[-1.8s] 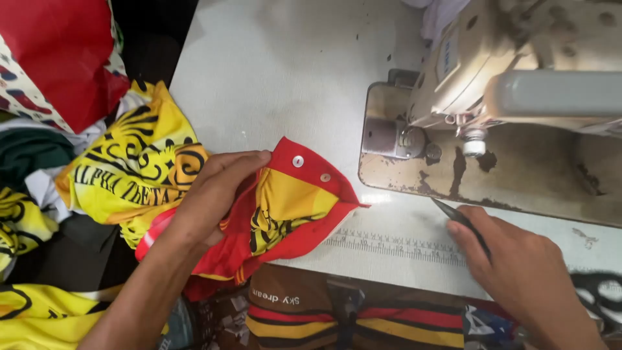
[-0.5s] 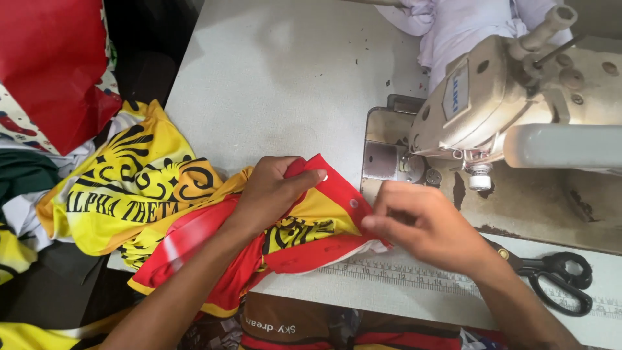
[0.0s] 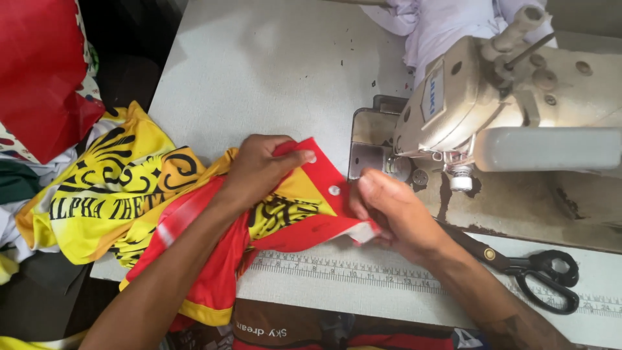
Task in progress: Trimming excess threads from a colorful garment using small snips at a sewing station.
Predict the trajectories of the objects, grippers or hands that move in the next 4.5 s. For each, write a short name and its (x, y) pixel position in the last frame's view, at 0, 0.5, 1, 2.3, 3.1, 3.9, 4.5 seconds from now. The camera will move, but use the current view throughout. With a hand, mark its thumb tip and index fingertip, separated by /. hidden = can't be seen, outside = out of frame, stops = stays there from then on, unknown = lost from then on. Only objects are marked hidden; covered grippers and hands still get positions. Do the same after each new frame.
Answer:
red and yellow patterned polo shirt: (209, 216) (173, 218) (172, 221) (175, 225) (176, 225) (178, 224) (148, 216)
left hand: (311, 155)/(301, 168) (260, 251)/(277, 266) (332, 281)/(309, 266) (278, 224)/(289, 204) (302, 217)/(312, 235) (306, 220)/(316, 212) (239, 208)/(241, 187)
right hand: (359, 184)/(363, 216) (328, 241)/(308, 216) (334, 232)/(332, 231) (343, 237)/(346, 260) (361, 212)/(370, 233) (364, 208)/(374, 232) (371, 227)/(392, 249)

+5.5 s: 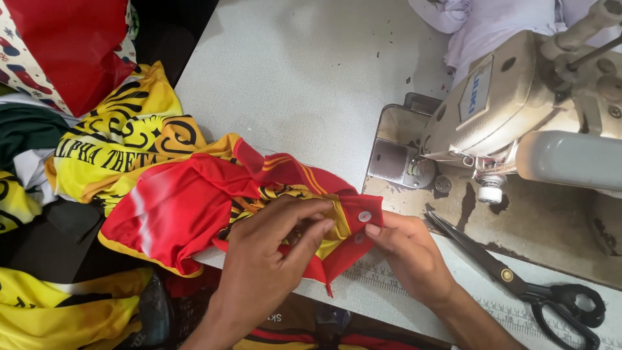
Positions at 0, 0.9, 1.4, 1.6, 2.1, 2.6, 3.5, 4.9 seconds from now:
red and yellow patterned polo shirt: (190, 194) (184, 188) (184, 187) (170, 198) (162, 198) (173, 197) (171, 178) outside
left hand: (328, 225)/(331, 206) (348, 207)/(333, 188) (271, 228)/(261, 204) (247, 233)/(239, 204) (262, 237)/(267, 217) (289, 248)/(276, 221) (269, 231)/(268, 213) (290, 193)/(266, 144)
right hand: (369, 228)/(351, 242) (356, 233)/(370, 250) (312, 300)/(322, 241) (361, 233)/(366, 247) (316, 286)/(288, 257) (323, 255)/(305, 239) (320, 257)/(328, 244) (369, 246)/(376, 239)

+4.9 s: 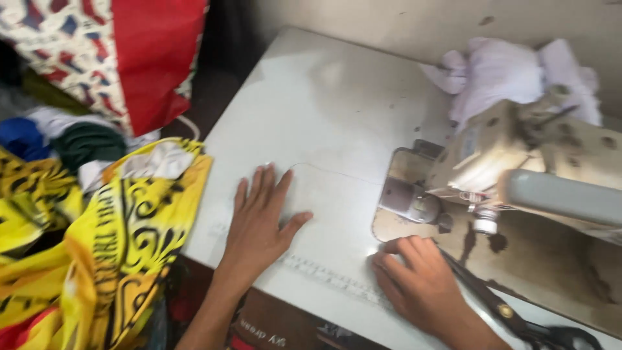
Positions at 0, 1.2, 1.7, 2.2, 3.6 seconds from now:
left hand: (308, 214)/(290, 171) (289, 221)/(277, 176) (296, 230)/(285, 185) (318, 232)/(303, 193) (401, 209)/(410, 209)

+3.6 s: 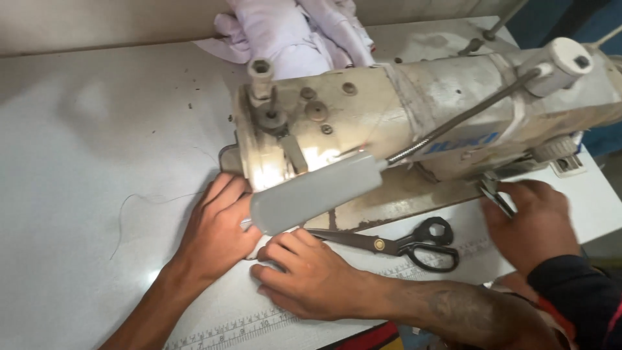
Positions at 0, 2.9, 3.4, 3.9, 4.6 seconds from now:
left hand: (245, 219)/(253, 214) (216, 183)/(219, 184) (211, 185)/(217, 187) (214, 193)/(218, 185) (187, 205)/(138, 214)

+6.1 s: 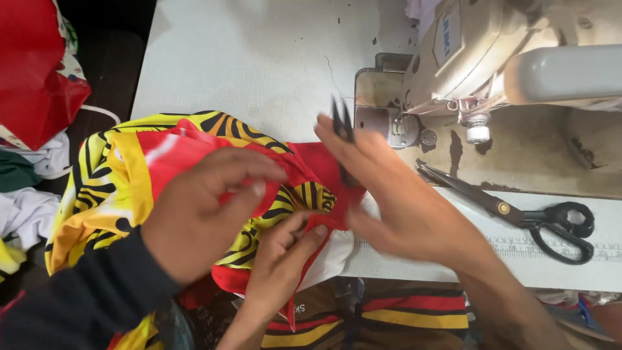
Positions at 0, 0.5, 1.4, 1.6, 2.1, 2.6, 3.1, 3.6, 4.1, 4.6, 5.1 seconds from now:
red and yellow patterned polo shirt: (185, 165) (206, 205) (210, 218) (208, 217) (208, 215) (206, 219) stops
small black thread snips: (344, 136) (436, 240) (414, 257) (409, 252) (411, 265) (412, 268) (427, 267) (395, 282) (393, 286) (391, 287) (388, 291)
left hand: (324, 228)/(335, 223) (342, 229)/(354, 236) (365, 240)/(374, 246) (369, 236)/(377, 246) (374, 241)/(374, 254) (368, 240)/(368, 270) (369, 240)/(366, 262) (380, 245)/(379, 255) (377, 247)/(371, 270) (375, 250)/(372, 269) (372, 249)/(369, 265)
right hand: (349, 206)/(317, 122) (430, 263)/(477, 218) (371, 258)/(383, 262) (378, 263)/(384, 262) (397, 276)/(396, 276) (397, 280)/(397, 278) (415, 276)/(408, 272) (388, 296)/(383, 290) (386, 298)/(380, 299) (383, 300)/(376, 297) (381, 304)/(375, 301)

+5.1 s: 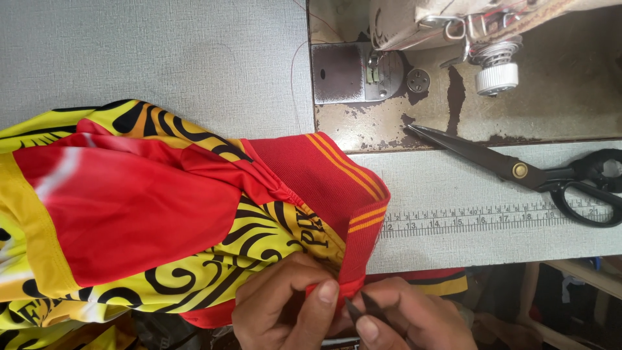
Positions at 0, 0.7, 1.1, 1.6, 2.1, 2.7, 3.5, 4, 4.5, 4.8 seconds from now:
red and yellow patterned polo shirt: (155, 214) (147, 219) (149, 217) (129, 219) (81, 151) (110, 120) (119, 110) stops
small black thread snips: (366, 313) (391, 243) (384, 230) (369, 229) (396, 123) (382, 158) (380, 166) stops
left hand: (334, 279)/(335, 292) (342, 266)/(335, 270) (348, 283)/(327, 288) (336, 291)/(295, 310) (338, 111)/(348, 105) (344, 127)/(356, 126) (346, 136)/(359, 137) stops
right hand: (361, 322)/(355, 312) (339, 275)/(344, 227) (341, 249)/(350, 255) (332, 256)/(338, 238) (382, 131)/(375, 122) (366, 161)/(345, 189) (363, 170)/(340, 195) stops

